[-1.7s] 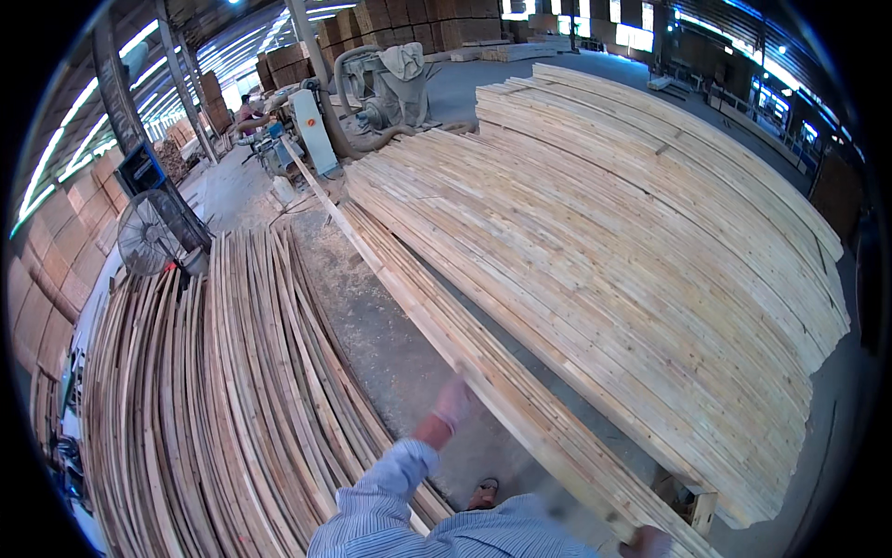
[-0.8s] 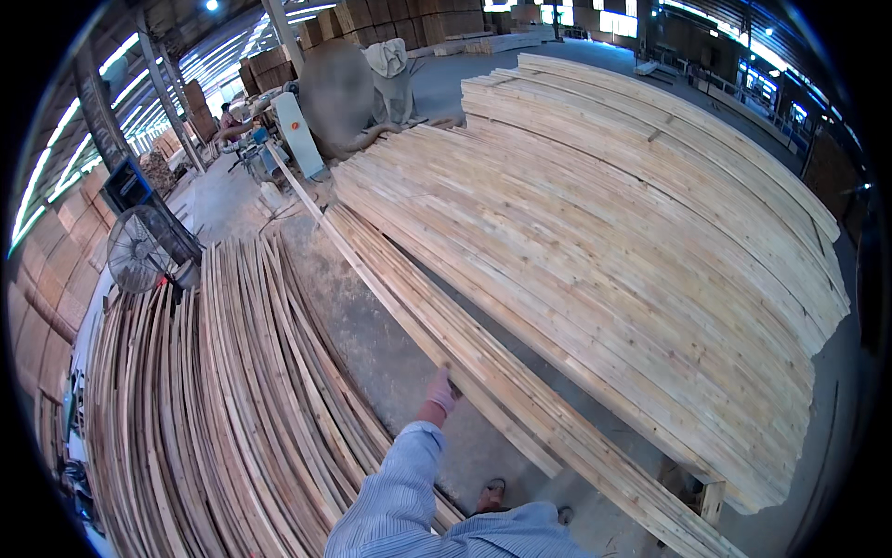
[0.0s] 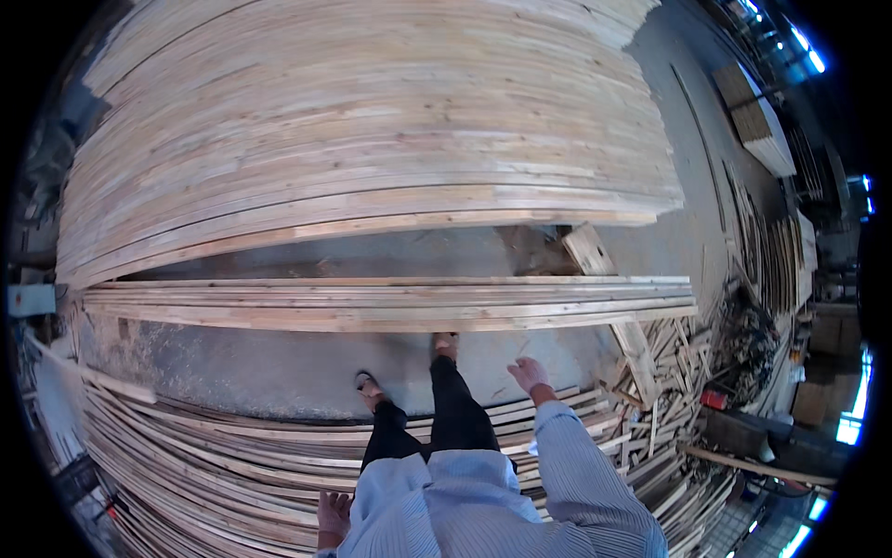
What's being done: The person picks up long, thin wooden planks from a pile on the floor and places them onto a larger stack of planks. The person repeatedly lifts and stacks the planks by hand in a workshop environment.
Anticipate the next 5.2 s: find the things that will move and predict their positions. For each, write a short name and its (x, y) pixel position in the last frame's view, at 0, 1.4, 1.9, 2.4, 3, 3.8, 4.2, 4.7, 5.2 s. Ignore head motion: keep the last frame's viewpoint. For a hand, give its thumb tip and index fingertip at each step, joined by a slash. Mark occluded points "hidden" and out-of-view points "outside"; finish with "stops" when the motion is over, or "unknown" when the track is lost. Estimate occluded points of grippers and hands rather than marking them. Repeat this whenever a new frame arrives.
long thin wooden plank: (404, 325) (319, 326) (264, 382) (214, 408) (192, 419) (175, 408) (249, 406) (235, 417) (153, 395)
left hand: (327, 488)/(340, 489) (349, 471)/(358, 466) (326, 406)/(338, 404) (317, 400)/(323, 404) (262, 411)/(272, 409) (342, 418)/(354, 408) (279, 415)/(293, 403) (266, 414)/(281, 401) (208, 430)/(220, 416)
right hand: (510, 367)/(518, 362) (516, 322)/(517, 320) (540, 398)/(546, 389) (577, 433)/(585, 425) (528, 414)/(533, 402) (409, 451)/(418, 434) (520, 375)/(525, 356) (609, 383)/(616, 368) (660, 385)/(668, 380)

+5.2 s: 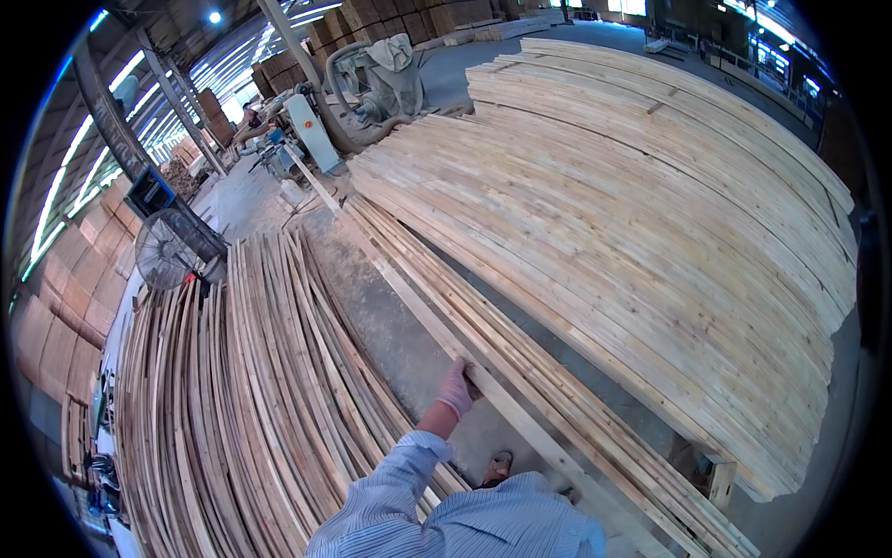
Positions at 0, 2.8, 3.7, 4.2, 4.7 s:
long thin wooden plank: (411, 300) (307, 176) (307, 176) hidden hidden
long thin wooden plank: hidden (612, 439) (483, 379) (452, 368) (418, 351)
left hand: (460, 356)/(475, 360) (445, 515)/(445, 514) (534, 431)/(538, 438) (545, 449)/(546, 446) (514, 431)/(516, 435)
right hand: outside (656, 517)/(647, 522) outside outside outside

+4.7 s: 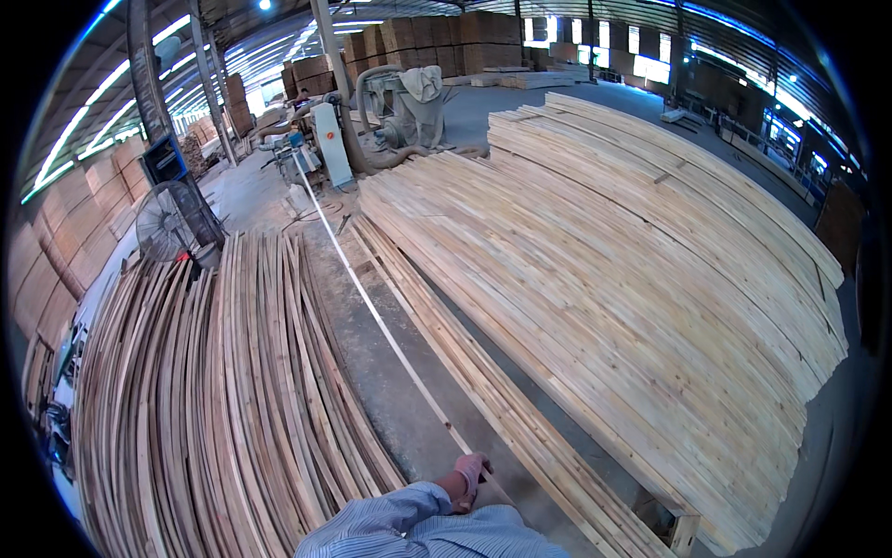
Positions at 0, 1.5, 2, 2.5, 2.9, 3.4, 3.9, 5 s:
long thin wooden plank: (411, 372) (420, 350) (396, 307) (404, 312) (420, 342) (440, 299) stops
long thin wooden plank: hidden hidden hidden hidden (521, 433) (521, 433) (575, 520) (495, 420)
left hand: (489, 462)/(489, 466) (460, 403)/(469, 410) (420, 329)/(430, 336) (503, 467)/(509, 472) (450, 414)/(457, 420) (412, 487)/(409, 484) (394, 504)/(389, 510) (480, 471)/(484, 479)
right hand: outside outside outside (544, 509)/(530, 506) (545, 553)/(538, 555) outside (608, 550)/outside outside

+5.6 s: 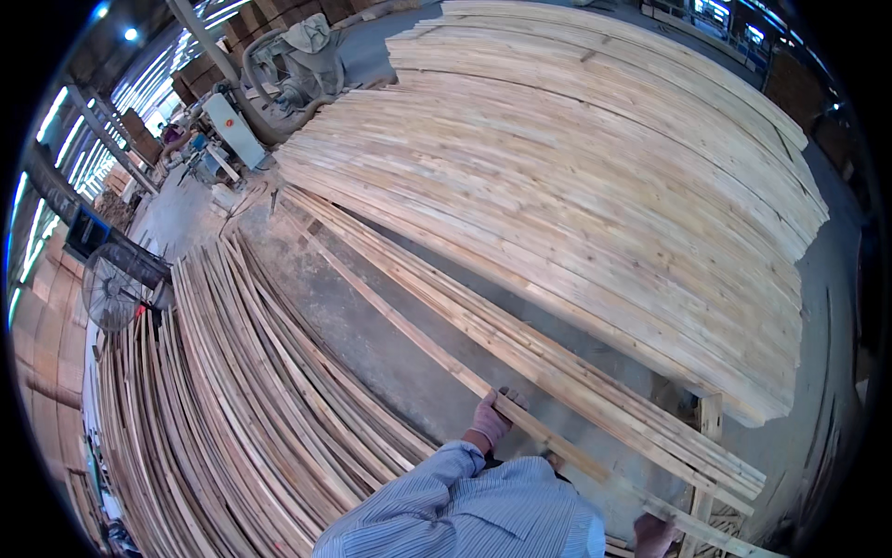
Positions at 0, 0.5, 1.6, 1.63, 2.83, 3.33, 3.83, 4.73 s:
long thin wooden plank: (460, 372) (429, 360) (394, 338) (392, 338) (399, 314) (376, 293) (346, 179) (346, 179)
left hand: (495, 388)/(505, 390) (498, 395)/(502, 396) (467, 375)/(476, 375) (468, 376)/(477, 377) (476, 359)/(487, 366) (463, 354)/(475, 361) (431, 370)/(435, 384) (459, 516)/(457, 524)
right hand: (669, 518)/(666, 509) (662, 542)/(680, 528) (653, 507)/(659, 506) (652, 503)/(658, 504) (578, 436)/(594, 434) (554, 424)/(562, 418) (604, 497)/(600, 503) (622, 430)/(630, 420)

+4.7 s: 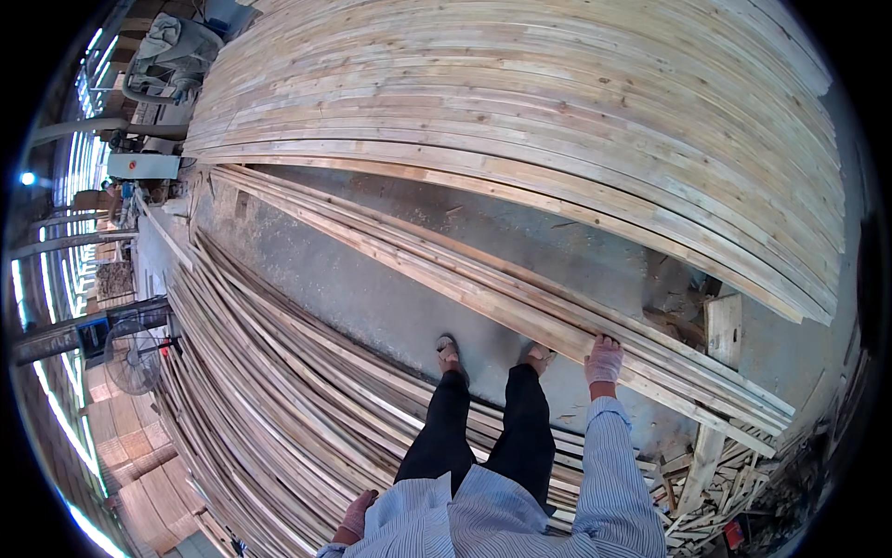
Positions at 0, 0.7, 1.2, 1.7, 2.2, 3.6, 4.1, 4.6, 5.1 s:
long thin wooden plank: (467, 297) (408, 317) (299, 345) (253, 357) (257, 369) (222, 364) (186, 344) (195, 325) (217, 279)
left hand: (366, 490)/(377, 491) (381, 459)/(382, 454) (386, 367)/(396, 366) (381, 354)/(390, 356) (359, 361)/(369, 361) (357, 381)/(374, 380) (260, 320)/(275, 310) (360, 379)/(382, 381) (314, 324)/(325, 323)
right hand: (590, 354)/(602, 339) (578, 391)/(584, 381) (534, 484)/(547, 479) (601, 539)/(622, 540) (623, 498)/(637, 492) (599, 525)/(624, 509) (580, 542)/(605, 530) (431, 450)/(455, 429) (447, 450)/(470, 426)

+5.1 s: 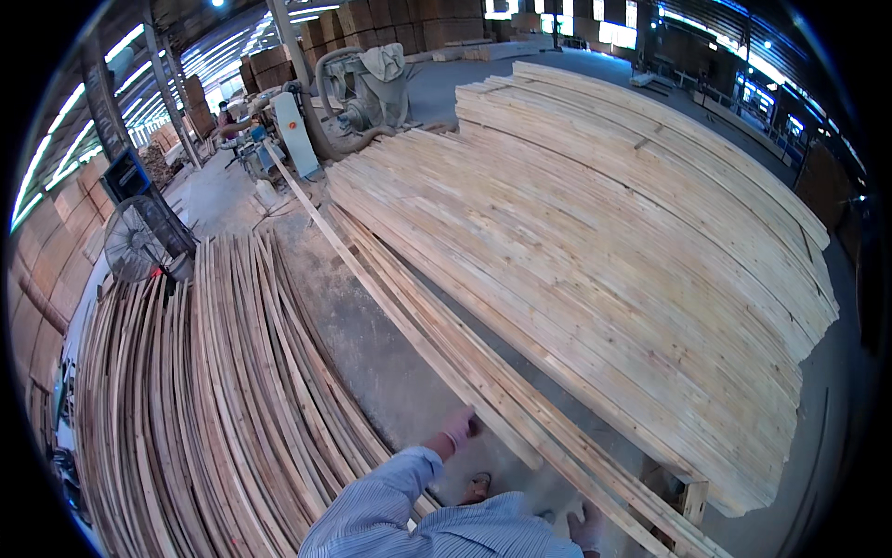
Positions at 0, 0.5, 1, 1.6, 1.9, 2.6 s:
long thin wooden plank: (390, 310) (285, 178) stops
long thin wooden plank: (488, 413) (488, 413) (488, 413) (488, 413) (528, 434) (504, 437)
left hand: (469, 404)/(475, 408) (431, 414)/(435, 424) (445, 511)/(445, 512) (430, 543)/(429, 545) (449, 534)/(450, 540) (478, 465)/(481, 472)
right hand: (565, 516)/(582, 502) outside (609, 540)/(607, 545) (642, 508)/(633, 508) (640, 515)/(635, 515) (653, 553)/(651, 549)

